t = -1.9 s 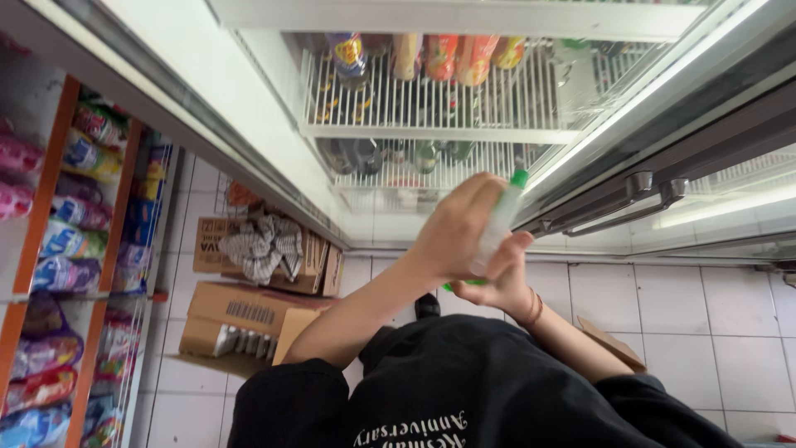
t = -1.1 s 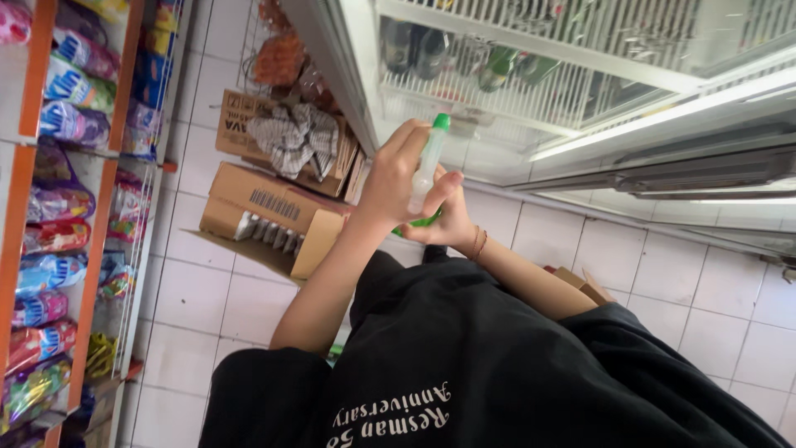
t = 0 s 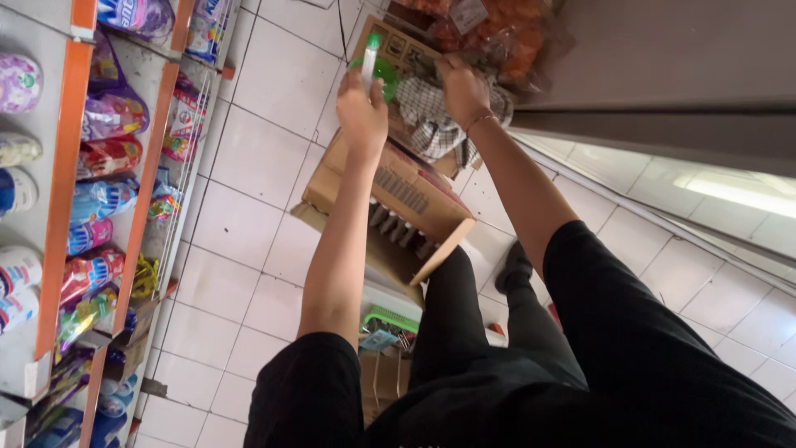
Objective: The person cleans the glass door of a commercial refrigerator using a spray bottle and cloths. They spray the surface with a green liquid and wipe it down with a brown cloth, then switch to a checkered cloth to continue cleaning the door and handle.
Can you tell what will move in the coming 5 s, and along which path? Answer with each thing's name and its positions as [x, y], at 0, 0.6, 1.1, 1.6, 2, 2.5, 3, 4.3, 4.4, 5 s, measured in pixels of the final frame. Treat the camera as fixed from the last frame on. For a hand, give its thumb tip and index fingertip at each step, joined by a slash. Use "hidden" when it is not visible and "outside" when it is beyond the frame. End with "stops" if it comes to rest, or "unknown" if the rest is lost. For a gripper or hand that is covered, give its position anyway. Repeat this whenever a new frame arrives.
olive-brown cloth: [494, 85] [448, 71] [445, 56] [532, 111] outside hidden hidden hidden hidden hidden
checkered cloth: [435, 118] [435, 118] [455, 116] [474, 143] [474, 143] [474, 143] [474, 143] hidden hidden hidden
left hand: [375, 79]/[365, 66] [390, 80]/[378, 64] [444, 140]/[445, 111] [502, 180]/[456, 37] outside unknown
right hand: [450, 80]/[436, 61] [462, 69]/[456, 65] [470, 46]/[477, 49] [606, 96]/[570, 63] outside unknown

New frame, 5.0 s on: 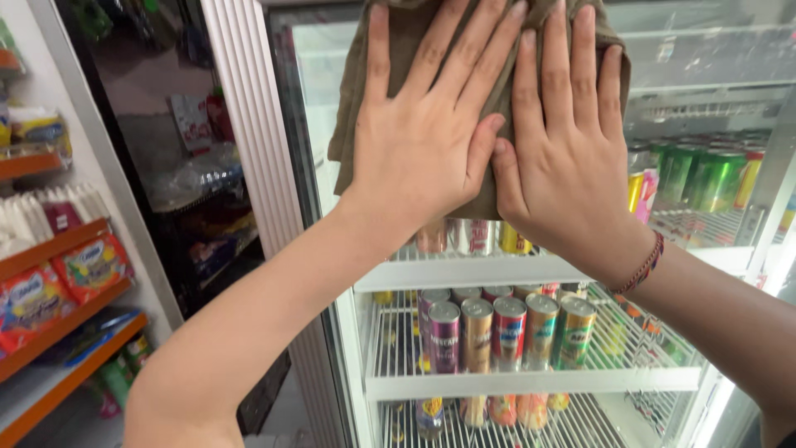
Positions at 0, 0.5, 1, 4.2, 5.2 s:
olive-brown cloth: [485, 87] [455, 30] [315, 40] outside [723, 286]
left hand: [497, 117]/[517, 7] [458, 67]/outside [318, 85]/outside outside unknown
right hand: [497, 141]/[532, 36] [460, 92]/outside [337, 107]/outside outside unknown

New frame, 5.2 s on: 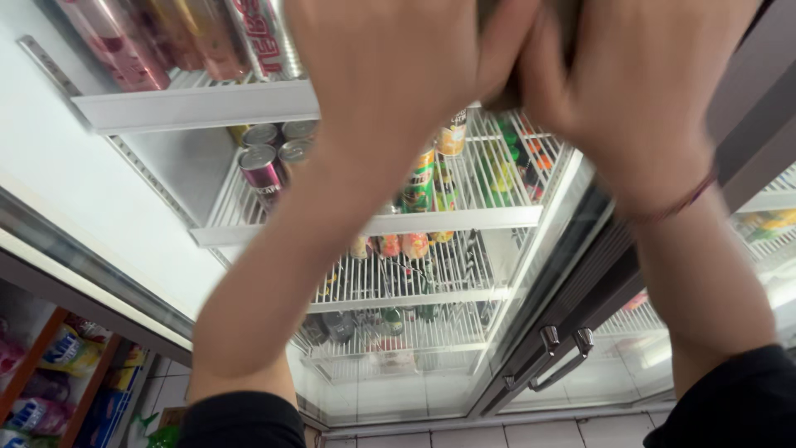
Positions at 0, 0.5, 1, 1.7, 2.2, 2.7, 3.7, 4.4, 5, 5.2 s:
olive-brown cloth: [490, 112] [405, 160] [324, 118] [274, 256] [256, 304] [200, 262] [285, 337] [343, 298] [414, 284] [410, 272]

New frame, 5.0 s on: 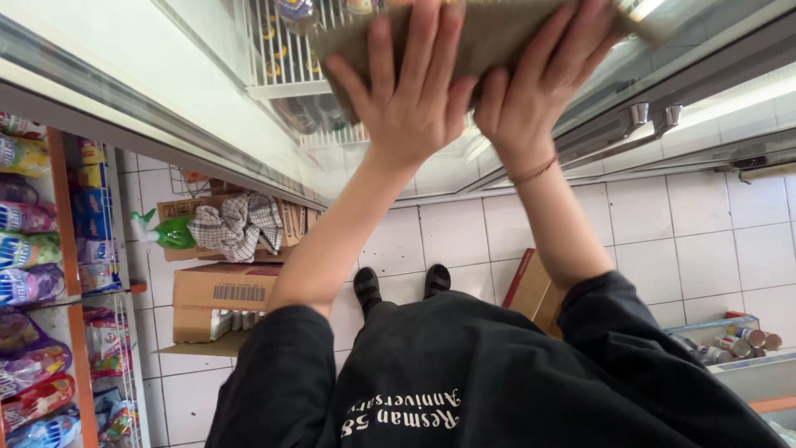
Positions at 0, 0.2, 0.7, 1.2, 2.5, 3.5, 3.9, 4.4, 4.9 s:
olive-brown cloth: [488, 44] [510, 17] [466, 133] [589, 14] [741, 9] [506, 84] [412, 102] [341, 119] [322, 124]
left hand: [455, 89]/[440, 32] [501, 37]/outside [448, 148]/[438, 119] outside [732, 30]/outside [492, 75]/[486, 54] [392, 101]/[383, 64] [328, 110]/[313, 87] [310, 131]/[282, 102]
right hand: [496, 73]/[554, 21] [509, 44]/outside [476, 135]/[504, 98] [637, 8]/outside [728, 32]/outside [522, 84]/[571, 33] [438, 102]/[454, 59] [363, 138]/[365, 100] [341, 133]/[341, 100]

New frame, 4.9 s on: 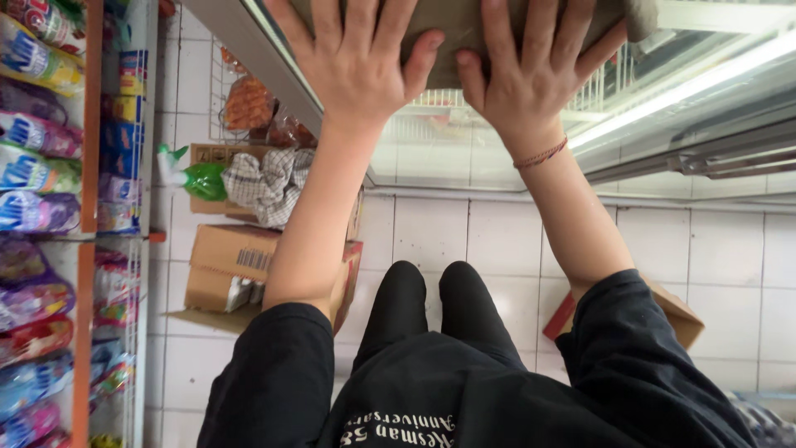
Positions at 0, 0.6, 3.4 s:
olive-brown cloth: [453, 30] [408, 93] [698, 119]
left hand: [434, 35]/outside [403, 111]/[383, 77] [701, 120]/[753, 117]
right hand: [469, 55]/outside [428, 118]/[429, 87] [659, 121]/[709, 134]

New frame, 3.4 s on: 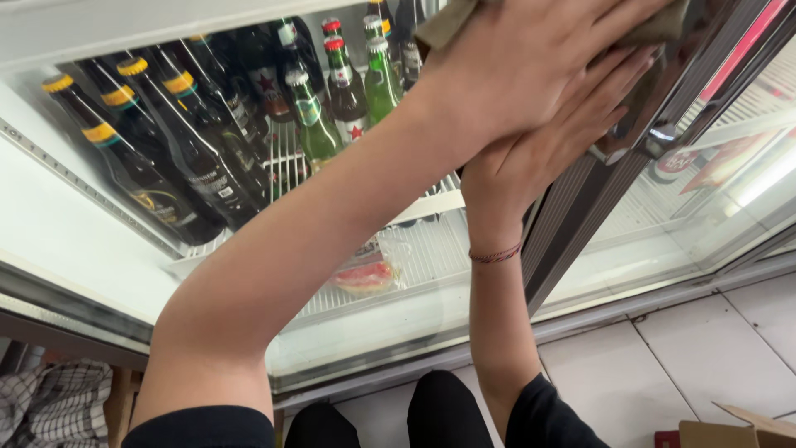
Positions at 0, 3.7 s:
olive-brown cloth: [578, 56] [284, 323]
right hand: [522, 91]/[616, 67] [296, 339]/[301, 315]

